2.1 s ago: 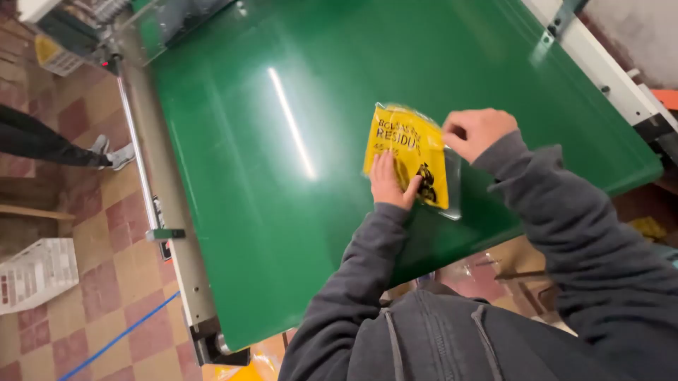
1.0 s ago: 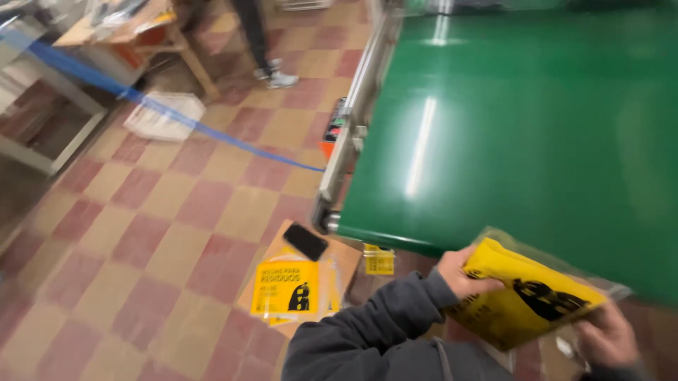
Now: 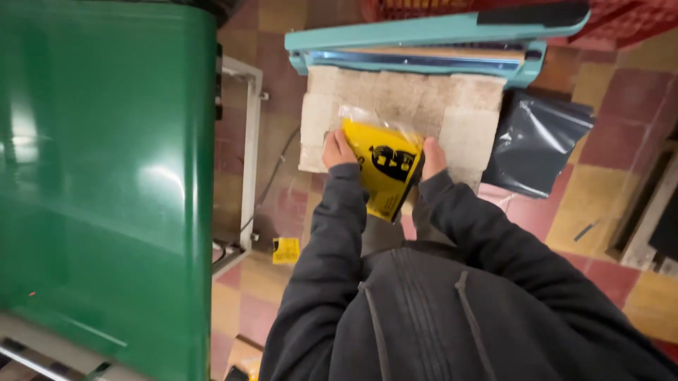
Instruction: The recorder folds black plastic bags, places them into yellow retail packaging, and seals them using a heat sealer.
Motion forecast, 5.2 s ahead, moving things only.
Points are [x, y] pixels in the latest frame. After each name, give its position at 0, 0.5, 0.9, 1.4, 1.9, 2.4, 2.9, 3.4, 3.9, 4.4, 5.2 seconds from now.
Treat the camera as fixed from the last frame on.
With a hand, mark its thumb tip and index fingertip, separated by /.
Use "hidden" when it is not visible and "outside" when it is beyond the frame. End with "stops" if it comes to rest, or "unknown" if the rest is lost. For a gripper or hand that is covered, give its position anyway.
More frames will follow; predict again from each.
yellow pack of garbage bags: [381, 165] [384, 166] [378, 136] [371, 124] [366, 120] [362, 109] [362, 105] stops
yellow pack of garbage bags: hidden hidden [431, 152] [456, 133] [452, 126] [451, 115] [452, 116] [454, 116] [451, 111] [445, 113] [445, 113]
turquoise heat sealer: [426, 44] [426, 44] [426, 44] [426, 44] [426, 44] [426, 44] [424, 36] [392, 40] [393, 37] [385, 40] [375, 38]
left hand: [338, 130]/[341, 130] [341, 125]/[340, 126] [336, 93]/[337, 95] [332, 72]/[328, 72] [328, 70]/[323, 70] [404, 126]/[388, 84] [454, 135]/[456, 88] [457, 152]/[464, 118] [438, 204]/[440, 166] [413, 102]/[383, 67] [389, 167]/[357, 138]
right hand: [432, 139]/[417, 140] [430, 135]/[420, 138] [458, 106]/[450, 116] [516, 76]/[513, 83] [511, 63]/[514, 60] [409, 136]/[418, 90] [460, 30]/[464, 15] [458, 43]/[457, 31] [455, 41]/[452, 25] [463, 40]/[457, 26] [456, 39]/[452, 21]

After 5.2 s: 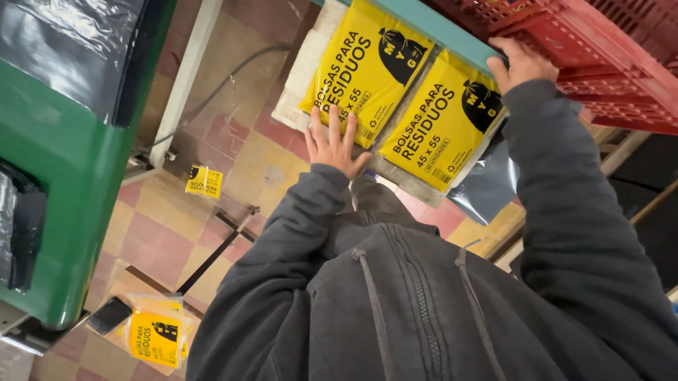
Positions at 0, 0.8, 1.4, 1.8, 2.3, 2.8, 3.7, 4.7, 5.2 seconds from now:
yellow pack of garbage bags: [366, 72] [376, 80] [375, 97] [371, 113] [578, 32] hidden hidden hidden hidden
yellow pack of garbage bags: [443, 122] [443, 122] [453, 147] hidden hidden hidden hidden hidden hidden
turquoise heat sealer: [445, 32] [466, 61] outside stops
stack of black plastic bags: [19, 228] [19, 228] [19, 228] [19, 228] [19, 228] [19, 228] outside outside outside
left hand: [369, 156]/[351, 114] [365, 84]/[333, 44] [352, 87]/[342, 83] [360, 103]/[354, 82] [386, 115]/[365, 45] [143, 192]/[112, 185] [58, 224]/[27, 215] [22, 280]/[3, 273] [17, 283]/outside
right hand: [489, 59]/[494, 37] [501, 75]/[507, 65] [472, 158]/[481, 142] [402, 122]/[440, 101] [556, 96]/[569, 40] [297, 3]/outside [52, 165]/[74, 146] [30, 172]/[42, 153] [48, 197]/[49, 179]

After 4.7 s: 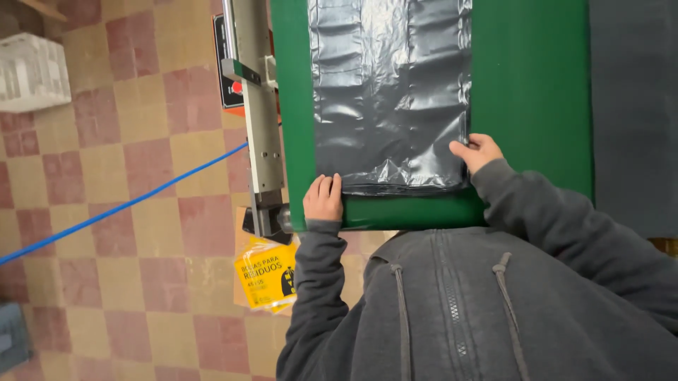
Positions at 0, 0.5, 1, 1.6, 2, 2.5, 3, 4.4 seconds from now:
stack of black plastic bags: [390, 85] [374, 94] [440, 75] [437, 56] [431, 99] [455, 98] [462, 119] [446, 125]
stack of black plastic bags: [636, 116] [636, 116] [636, 116] [636, 116] [636, 116] [636, 116] [636, 116] outside
left hand: [335, 190]/[336, 175] [360, 208]/[345, 180] [366, 93]/[365, 90] [358, 99]/[354, 99] [355, 106]/[348, 107] [420, 100]/[417, 69] [394, 185]/[389, 177] [610, 101]/[589, 114]
right hand: [453, 145]/[461, 134] [435, 169]/[441, 153] [552, 31]/[545, 28] outside [502, 104]/[489, 87] [392, 93]/[398, 61] [423, 186]/[421, 143] outside

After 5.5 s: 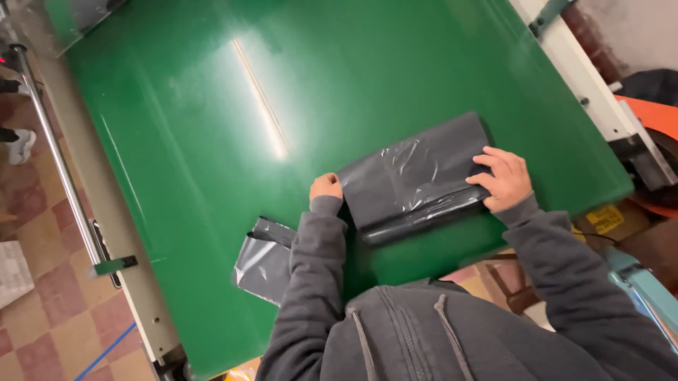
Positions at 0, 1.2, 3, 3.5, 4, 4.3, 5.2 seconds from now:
stack of black plastic bags: [415, 178] [440, 209] hidden [440, 247] [453, 270] [429, 260] [401, 251]
yellow printed packaging sleeve: hidden hidden outside [217, 326] [371, 180] [361, 187] [344, 175]
left hand: [341, 179]/[338, 179] [432, 262]/[427, 252] outside [300, 295]/[296, 290] [399, 211]/[392, 204] [411, 225]/[399, 202] [375, 226]/[362, 212]
right hand: [487, 185]/[472, 179] [431, 261]/[423, 242] unknown

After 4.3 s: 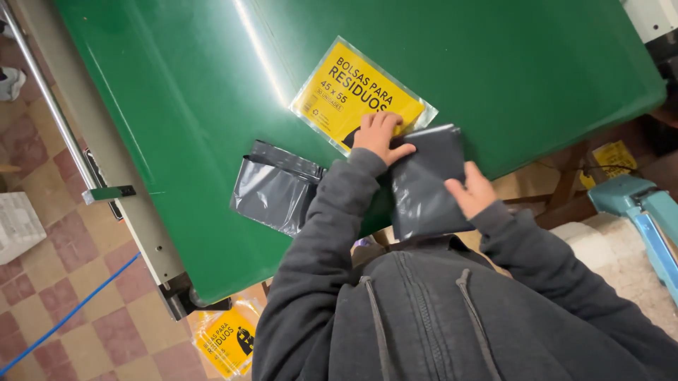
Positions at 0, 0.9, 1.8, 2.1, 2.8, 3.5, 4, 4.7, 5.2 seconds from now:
stack of black plastic bags: [275, 188] [275, 188] [275, 188] [275, 188] [284, 190] [298, 188] [331, 187] [371, 185] [369, 212]
stack of black plastic bags: [430, 182] [402, 176] [394, 170] [412, 195] hidden hidden hidden hidden hidden
yellow printed packaging sleeve: [360, 101] [343, 93] [350, 90] [389, 134] [383, 90] [383, 101] stops
yellow printed packaging sleeve: [228, 341] [228, 341] [228, 341] [228, 341] [228, 341] [228, 341] [229, 344] [203, 297] [255, 166]
left hand: [412, 147]/[400, 122] [375, 147]/[361, 132] [339, 155]/[331, 150] [368, 197]/[366, 193] [234, 189]/[209, 182] [238, 206]/[225, 203] [250, 333]/[240, 334] [219, 284]/[221, 279] [291, 191]/[285, 189]
right hand: [450, 180]/[454, 170] [409, 154]/[413, 139] [405, 116]/[406, 122] [442, 159]/[453, 171] [362, 138]/[360, 127] [286, 186]/[278, 165] unknown

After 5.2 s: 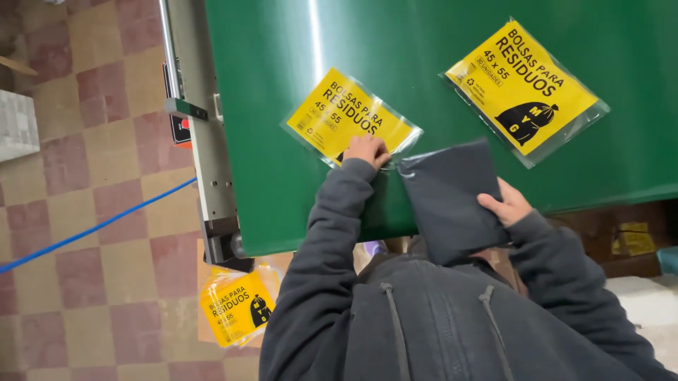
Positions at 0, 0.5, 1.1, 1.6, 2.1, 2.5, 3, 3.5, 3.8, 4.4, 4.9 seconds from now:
stack of black plastic bags: [453, 201] [408, 206] [398, 194] [398, 196] [414, 219] hidden hidden hidden hidden hidden hidden
yellow printed packaging sleeve: [352, 122] [357, 119] [354, 120] [371, 120] [396, 182] [475, 69] [501, 86] [499, 88] [520, 71] [561, 334] [603, 350]
left hand: [389, 155]/[382, 151] [402, 157]/[393, 143] [346, 181]/[338, 181] [350, 184]/[352, 188] [377, 239]/[378, 248] [426, 121]/[430, 138] [553, 92]/[539, 57] [575, 104]/[555, 47] [549, 111]/[531, 62] [559, 326]/[580, 294] [641, 339]/[643, 335]
right hand: [481, 195]/[479, 174] [424, 195]/[428, 175] [418, 151]/[422, 144] [428, 159]/[427, 162] [463, 196]/[464, 202] [575, 14]/[571, 26] [583, 92]/[588, 95] [579, 95]/[578, 99] [608, 64]/[610, 64] [635, 345]/[650, 342] outside

